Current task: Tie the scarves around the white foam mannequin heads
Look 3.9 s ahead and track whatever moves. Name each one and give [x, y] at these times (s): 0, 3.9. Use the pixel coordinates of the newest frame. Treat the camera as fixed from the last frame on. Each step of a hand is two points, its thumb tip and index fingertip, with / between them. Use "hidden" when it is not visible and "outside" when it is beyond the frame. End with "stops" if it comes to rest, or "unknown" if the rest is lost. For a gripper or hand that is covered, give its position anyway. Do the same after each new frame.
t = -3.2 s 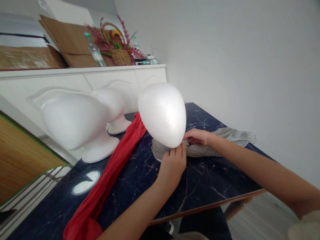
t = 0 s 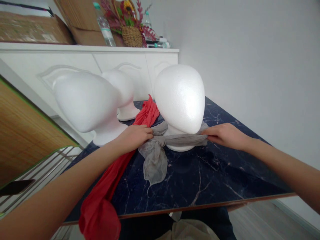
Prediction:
gray scarf: [161, 143] [191, 164]
left hand: [148, 138]/[150, 141] [176, 221]/[174, 181]
right hand: [207, 136]/[202, 138] [218, 168]/[212, 158]

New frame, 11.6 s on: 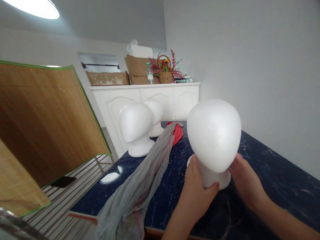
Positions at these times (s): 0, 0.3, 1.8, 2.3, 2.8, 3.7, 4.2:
gray scarf: [142, 179] [142, 179] hidden [161, 148] [151, 128] hidden hidden
left hand: [218, 187]/[199, 155] [187, 146]/[182, 130] unknown
right hand: [234, 154]/[224, 148] [252, 160]/[244, 156] unknown

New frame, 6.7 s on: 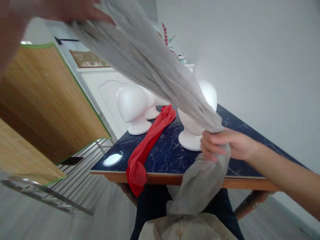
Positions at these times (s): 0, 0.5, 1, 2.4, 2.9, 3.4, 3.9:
gray scarf: [175, 90] [213, 42] [168, 110] [191, 152] [190, 151] [191, 157] [186, 150]
right hand: [209, 138]/[219, 150] [278, 35]/[269, 56] [222, 104]/[224, 105] [195, 140]/[193, 137] [197, 135]/[192, 143] [191, 151]/[182, 148] [209, 146]/[204, 147]

